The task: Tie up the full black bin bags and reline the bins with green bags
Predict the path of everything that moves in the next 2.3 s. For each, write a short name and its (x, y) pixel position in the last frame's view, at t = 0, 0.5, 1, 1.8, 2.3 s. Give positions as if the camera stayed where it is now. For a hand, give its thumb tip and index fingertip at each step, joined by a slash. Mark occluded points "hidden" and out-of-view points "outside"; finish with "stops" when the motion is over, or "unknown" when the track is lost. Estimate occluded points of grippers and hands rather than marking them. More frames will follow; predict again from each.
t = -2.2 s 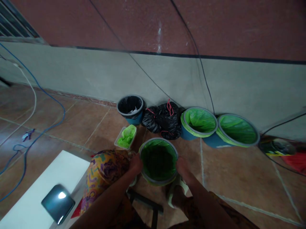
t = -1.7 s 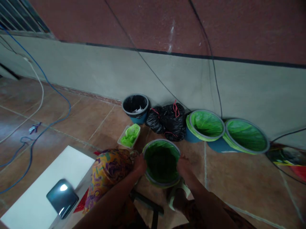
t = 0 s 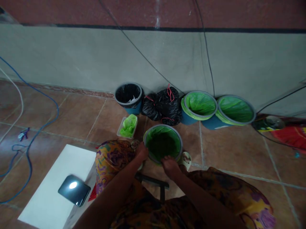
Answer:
left hand: (146, 149)/(145, 146) (146, 150)/(145, 148) (146, 150)/(145, 148) (147, 140)/(146, 133) (148, 139)/(148, 128)
right hand: (164, 164)/(162, 164) (163, 165)/(161, 166) (164, 165)/(162, 166) (180, 154)/(177, 156) (180, 141)/(180, 136)

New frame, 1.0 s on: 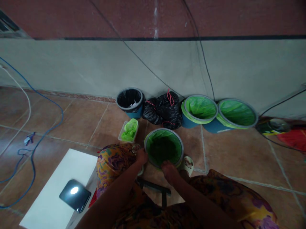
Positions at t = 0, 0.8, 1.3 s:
left hand: (146, 154)/(146, 152) (148, 144)/(146, 136) (149, 143)/(149, 132)
right hand: (165, 170)/(163, 170) (181, 159)/(178, 160) (181, 145)/(181, 140)

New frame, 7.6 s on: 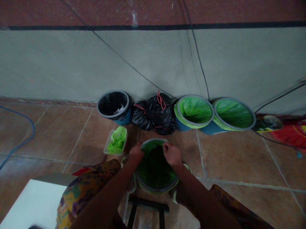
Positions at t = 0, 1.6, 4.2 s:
left hand: (142, 150)/(141, 146) (138, 162)/(136, 153) (145, 146)/(145, 146)
right hand: (165, 147)/(163, 147) (174, 155)/(176, 151) (164, 146)/(164, 143)

